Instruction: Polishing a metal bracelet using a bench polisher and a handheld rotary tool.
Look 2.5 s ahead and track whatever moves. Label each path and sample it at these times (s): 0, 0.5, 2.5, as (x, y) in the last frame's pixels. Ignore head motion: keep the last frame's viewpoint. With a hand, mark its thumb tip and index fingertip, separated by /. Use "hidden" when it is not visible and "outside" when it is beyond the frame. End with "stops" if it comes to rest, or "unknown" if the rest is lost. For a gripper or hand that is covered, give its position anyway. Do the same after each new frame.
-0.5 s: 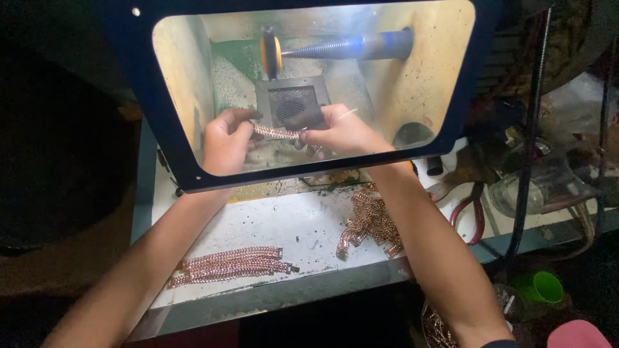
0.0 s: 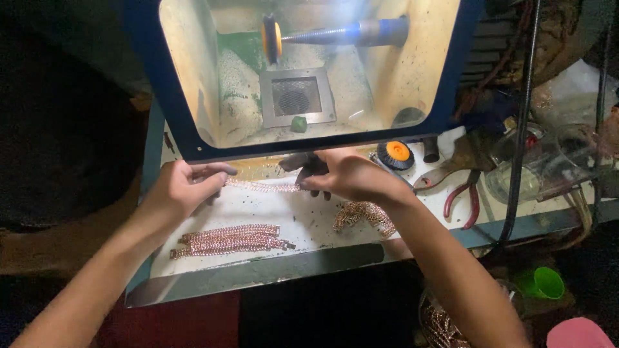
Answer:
rose-gold chain bracelet: (263, 186) (240, 235) (234, 225)
left hand: (223, 183)/(236, 176) (193, 236)/(202, 223) (239, 299)/(239, 286)
right hand: (290, 191)/(298, 167) (283, 233)/(287, 209) (394, 260)/(435, 239)

